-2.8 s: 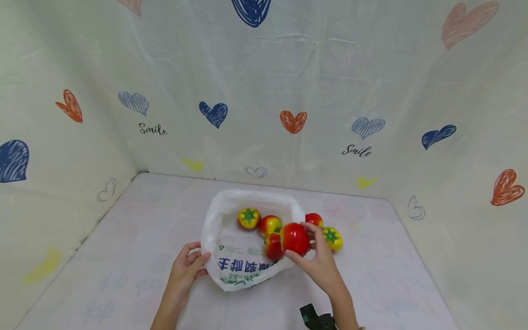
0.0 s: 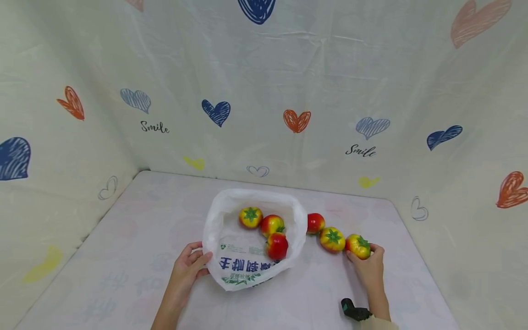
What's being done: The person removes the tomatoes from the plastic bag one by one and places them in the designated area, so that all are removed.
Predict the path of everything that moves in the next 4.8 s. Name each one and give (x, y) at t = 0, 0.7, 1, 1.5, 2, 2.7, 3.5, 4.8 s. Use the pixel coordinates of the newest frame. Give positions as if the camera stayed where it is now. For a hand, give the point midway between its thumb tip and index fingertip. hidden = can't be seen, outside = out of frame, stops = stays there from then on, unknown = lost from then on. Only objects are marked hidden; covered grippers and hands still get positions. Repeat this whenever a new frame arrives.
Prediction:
red and yellow tomato: (358, 247) (340, 225) stops
right hand: (361, 251) (352, 239) (354, 241) (354, 244) (348, 243) (338, 248) (323, 249) (272, 244)

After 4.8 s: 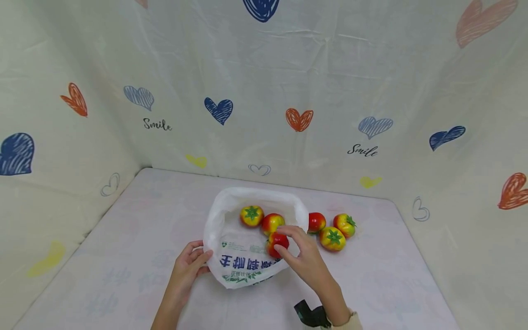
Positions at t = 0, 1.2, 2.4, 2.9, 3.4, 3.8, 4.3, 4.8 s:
red and yellow tomato: (277, 245) (273, 242) (276, 245) (275, 248) (274, 248) (274, 247) (286, 246) (292, 250)
right hand: (273, 242) (260, 244) (270, 246) (268, 250) (268, 250) (270, 248) (284, 248) (291, 252)

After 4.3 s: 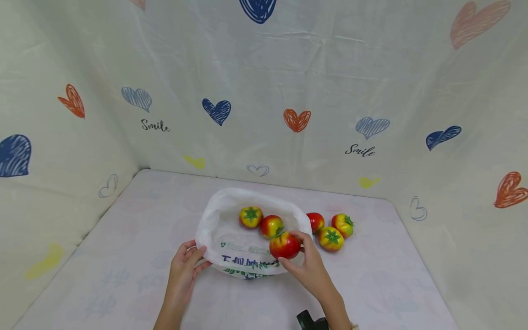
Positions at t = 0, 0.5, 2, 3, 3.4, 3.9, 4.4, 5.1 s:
red and yellow tomato: (285, 247) (290, 251) (350, 242) (357, 250) stops
right hand: (282, 248) (290, 252) (353, 246) (359, 250) (359, 255) (356, 253) (357, 248) (353, 249)

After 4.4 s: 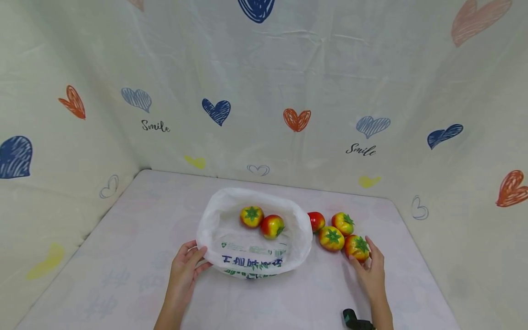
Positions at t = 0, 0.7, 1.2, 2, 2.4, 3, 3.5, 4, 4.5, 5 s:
right hand: (358, 248) (355, 249) (335, 248) (305, 241) (287, 234) (273, 232) (264, 233) (259, 233) stops

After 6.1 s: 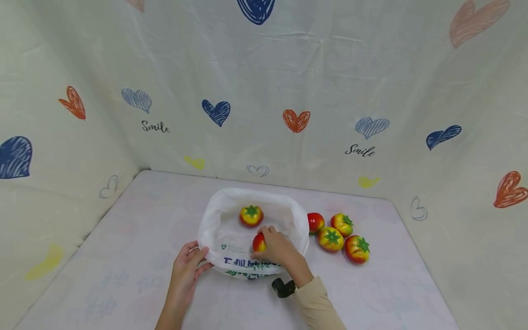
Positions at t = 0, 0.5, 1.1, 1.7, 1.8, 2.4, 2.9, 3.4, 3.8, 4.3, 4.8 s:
red and yellow tomato: (262, 243) (262, 241) (274, 248) (301, 253) (307, 254) (329, 264) (340, 269) (344, 271) (345, 272) (343, 270) (341, 262)
right hand: (252, 247) (252, 243) (264, 248) (293, 251) (298, 251) (324, 260) (336, 266) (341, 266) (346, 266) (343, 266) (346, 259)

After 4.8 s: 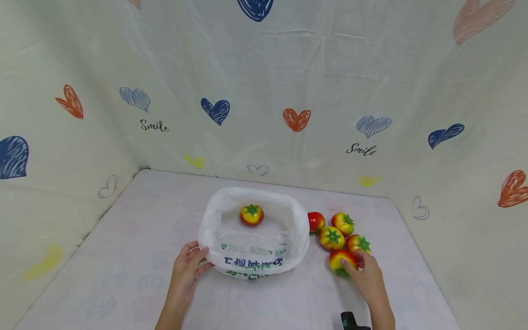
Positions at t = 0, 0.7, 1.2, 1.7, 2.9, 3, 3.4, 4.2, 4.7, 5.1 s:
right hand: (347, 259) (334, 252) (308, 255) (289, 250) (252, 220) (250, 220) (244, 219) (246, 218) (240, 216) (239, 215)

